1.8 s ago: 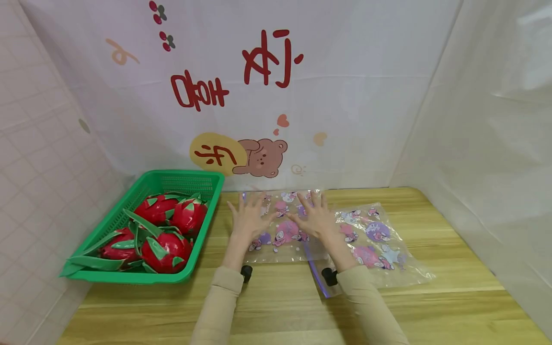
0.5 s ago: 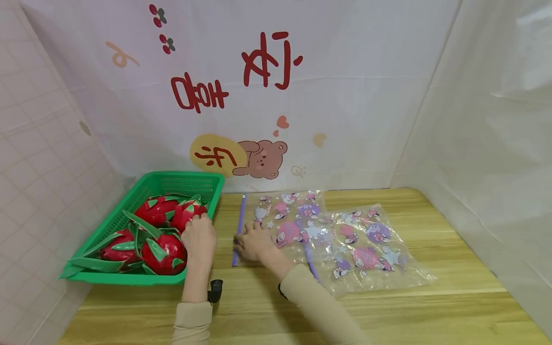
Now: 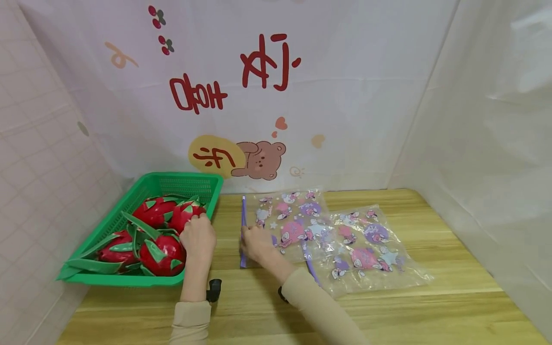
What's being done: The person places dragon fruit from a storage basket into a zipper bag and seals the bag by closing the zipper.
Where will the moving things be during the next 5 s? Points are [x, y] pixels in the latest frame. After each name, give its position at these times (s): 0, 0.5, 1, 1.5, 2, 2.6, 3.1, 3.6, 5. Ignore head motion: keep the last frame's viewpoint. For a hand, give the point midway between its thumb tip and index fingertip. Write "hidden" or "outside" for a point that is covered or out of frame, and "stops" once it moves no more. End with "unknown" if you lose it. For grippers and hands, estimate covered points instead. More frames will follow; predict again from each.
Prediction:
clear printed zipper bag with purple zip: [284, 228] [288, 225] [288, 221] [290, 215] [292, 211] [295, 216] [297, 218] stops
left hand: [205, 225] [205, 226] [205, 223] [235, 221] [255, 222] [265, 218] [265, 225] [266, 235] [274, 243]
right hand: [243, 239] [254, 238] [258, 229] [264, 222] [271, 222] [275, 222] [281, 225] [294, 215] [312, 207]

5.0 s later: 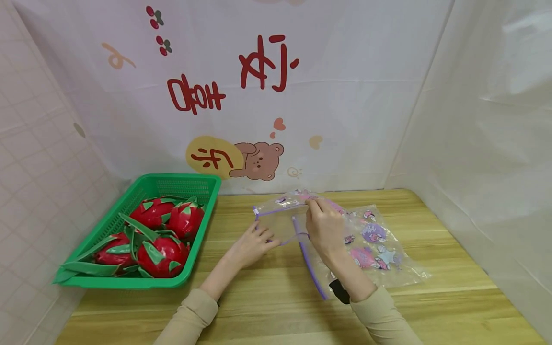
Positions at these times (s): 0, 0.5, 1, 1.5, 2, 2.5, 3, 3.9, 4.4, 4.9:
red dragon fruit with green leaves: [162, 257] [162, 257] [162, 257] [162, 257] [162, 257] [162, 257] [165, 258] [164, 257] [164, 244] [174, 222]
left hand: [273, 243] [276, 243] [275, 246] [270, 246] [265, 250] [215, 245] [163, 261] [166, 263] [162, 249] [167, 230]
right hand: [311, 207] [306, 210] [304, 211] [304, 208] [301, 210] stops

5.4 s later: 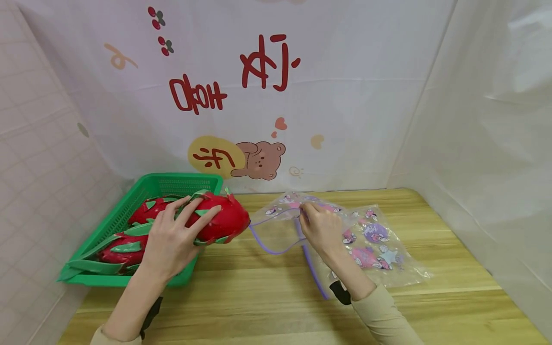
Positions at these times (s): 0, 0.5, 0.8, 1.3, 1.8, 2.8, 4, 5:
red dragon fruit with green leaves: [217, 218] [254, 228] [266, 230] [270, 230] [273, 235] [274, 239] [275, 236] [279, 232]
left hand: [211, 227] [249, 235] [262, 236] [268, 235] [275, 240] [273, 246] [280, 240] [281, 242]
right hand: [303, 212] [304, 209] [303, 209] [300, 208] [299, 206] [295, 216] [290, 220] [293, 214]

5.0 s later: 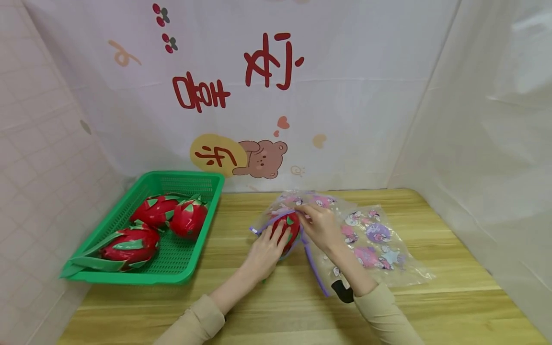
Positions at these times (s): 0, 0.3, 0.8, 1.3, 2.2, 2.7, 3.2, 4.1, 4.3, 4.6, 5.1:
red dragon fruit with green leaves: [281, 231] [282, 228] [281, 223] [280, 224] [282, 221] [283, 216] [284, 215] [286, 210] [287, 210] [288, 208] [289, 205]
left hand: [283, 241] [286, 240] [286, 234] [284, 240] [286, 241] [288, 239] [287, 239] [286, 234] [286, 232] [286, 231] [285, 227]
right hand: [296, 213] [295, 212] [298, 217] [297, 213] [297, 208] [299, 208] [302, 208] [301, 205] stops

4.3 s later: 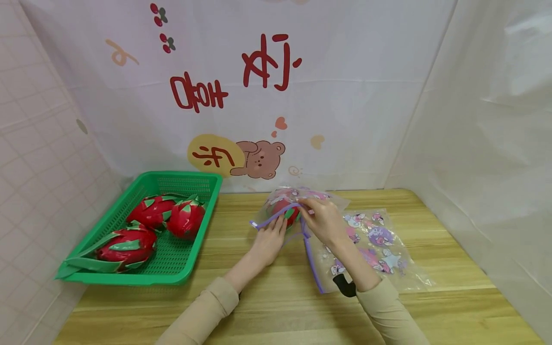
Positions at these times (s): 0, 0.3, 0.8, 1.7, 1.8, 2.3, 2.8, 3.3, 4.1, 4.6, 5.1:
red dragon fruit with green leaves: [285, 211] [286, 208] [287, 206] [288, 204] stops
left hand: [283, 233] [283, 232] [283, 228] [283, 227] [283, 229] [280, 229] [280, 230] [281, 250] [197, 208] [196, 223] [195, 226]
right hand: [298, 205] [298, 205] [298, 204] [298, 202] [299, 204] [301, 217] [303, 213] stops

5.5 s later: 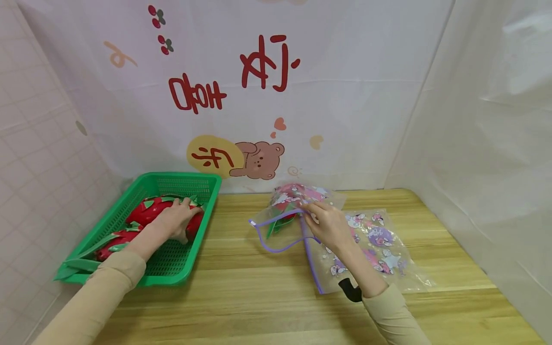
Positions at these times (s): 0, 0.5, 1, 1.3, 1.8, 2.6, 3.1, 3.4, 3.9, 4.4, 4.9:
red dragon fruit with green leaves: [186, 221] [184, 220] [179, 217] [174, 213] [175, 203] [214, 219] [253, 251] [268, 261] [270, 250] [273, 247] [279, 242]
left hand: [194, 227] [188, 222] [184, 218] [179, 215] [178, 204] [220, 232] [257, 270] [271, 281] [273, 268] [276, 263] [285, 258]

